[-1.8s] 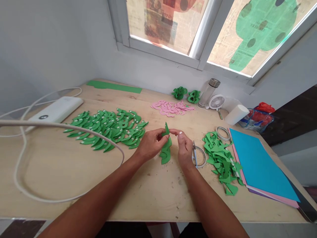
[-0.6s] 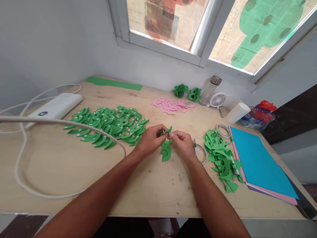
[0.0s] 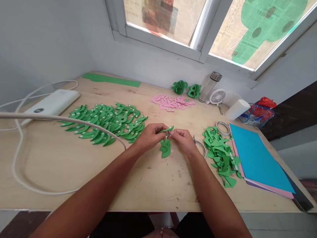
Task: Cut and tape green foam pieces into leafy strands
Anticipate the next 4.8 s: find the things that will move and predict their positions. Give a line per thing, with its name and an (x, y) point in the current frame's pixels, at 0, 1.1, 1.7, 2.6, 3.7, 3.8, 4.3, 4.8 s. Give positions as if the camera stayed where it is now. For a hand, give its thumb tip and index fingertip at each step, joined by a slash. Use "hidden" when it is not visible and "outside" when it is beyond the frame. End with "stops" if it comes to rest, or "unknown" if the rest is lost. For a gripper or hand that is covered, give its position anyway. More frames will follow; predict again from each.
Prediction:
right hand: (170, 132)/(169, 139) (171, 132)/(171, 139) (170, 132)/(170, 140) (170, 133)/(170, 140) (171, 134)/(171, 140) (171, 134)/(171, 140) (171, 133)/(171, 139) (173, 129)/(172, 133)

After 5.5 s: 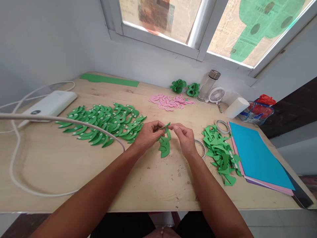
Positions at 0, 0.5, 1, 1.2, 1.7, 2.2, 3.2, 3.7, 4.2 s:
right hand: (174, 127)/(167, 129) (178, 124)/(170, 127) (184, 121)/(177, 126) (182, 122)/(175, 125) (174, 126)/(169, 129) (171, 127)/(169, 133) (174, 126)/(170, 129) (170, 128)/(172, 136) (169, 129)/(172, 136)

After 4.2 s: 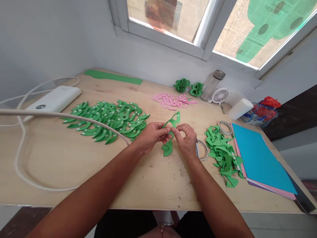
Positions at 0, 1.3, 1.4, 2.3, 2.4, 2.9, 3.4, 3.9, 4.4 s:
curved green foam leaf with tape bits: (173, 122) (171, 123) (170, 123) (172, 126) (173, 127) (173, 128) (173, 128) stops
left hand: (174, 130)/(172, 132) (170, 127)/(168, 122) (169, 126)/(169, 117) (174, 127)/(170, 131) (175, 129)/(173, 131) (176, 130)/(176, 131) (176, 130)/(174, 133) (175, 131)/(171, 134) (173, 129)/(170, 132)
right hand: (173, 128)/(175, 135) (179, 124)/(172, 135) (179, 124)/(173, 135) (178, 124)/(172, 136) (178, 124)/(172, 136) (176, 125)/(172, 138) (175, 126)/(172, 138) (176, 126)/(170, 138) (178, 124)/(174, 136)

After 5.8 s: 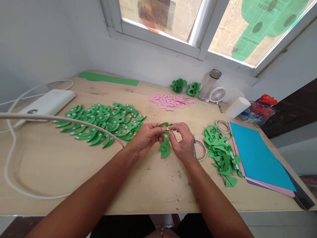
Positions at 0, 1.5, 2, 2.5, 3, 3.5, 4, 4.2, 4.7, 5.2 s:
left hand: (169, 130)/(166, 132) (170, 129)/(167, 132) (171, 130)/(167, 123) (173, 131)/(167, 128) (173, 132)/(167, 131) (173, 131)/(170, 131) (174, 132)/(169, 132) (174, 132)/(170, 131) (174, 131)/(169, 132) (173, 129)/(167, 131)

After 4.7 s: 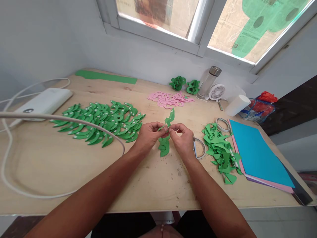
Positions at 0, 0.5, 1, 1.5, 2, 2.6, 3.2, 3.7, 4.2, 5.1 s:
curved green foam leaf with tape bits: (168, 121) (166, 120) (166, 120) (167, 120) (170, 121) (172, 122) (175, 127) (174, 127) (165, 118) hidden
left hand: (173, 129)/(168, 130) (172, 127)/(166, 130) (170, 127)/(166, 129) (170, 127)/(166, 128) (172, 131)/(170, 128) (173, 130)/(169, 133) (172, 132)/(170, 137) (171, 130)/(167, 136) (163, 123)/(160, 128) (141, 130)/(141, 132)
right hand: (171, 129)/(169, 130) (170, 130)/(166, 128) (170, 131)/(166, 128) (169, 128)/(168, 129) (172, 127)/(172, 130) (176, 124)/(174, 130) (178, 122)/(176, 126) (178, 121)/(176, 129) (180, 121)/(174, 126) (178, 124)/(174, 125)

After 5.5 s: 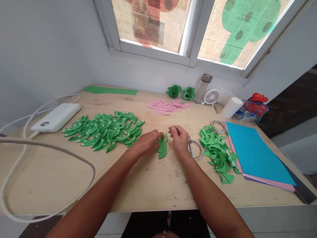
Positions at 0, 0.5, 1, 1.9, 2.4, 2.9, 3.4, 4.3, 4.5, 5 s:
plain curved green foam leaf: (162, 144) (162, 144) (160, 141) (168, 131) (166, 131) (163, 132) (159, 133) (165, 148) stops
small metal thread snips: (191, 147) (191, 147) (191, 147) (191, 147) (191, 147) (191, 147) (191, 147) (187, 145) (188, 144) (204, 138)
left hand: (156, 145)/(164, 142) (157, 142)/(160, 143) (157, 137)/(159, 140) (159, 138)/(163, 135) (166, 131)/(166, 131) (164, 129)/(163, 133) (163, 130)/(160, 132) (162, 136)/(164, 133) (166, 136)/(168, 134) (190, 162)/(190, 161)
right hand: (172, 128)/(169, 130) (169, 129)/(166, 132) (163, 136)/(160, 139) (169, 129)/(168, 132) (167, 130)/(166, 133) (162, 134)/(162, 137) (169, 129)/(166, 131) (186, 148)/(188, 139) (188, 148)/(189, 138) (204, 137)/(203, 133)

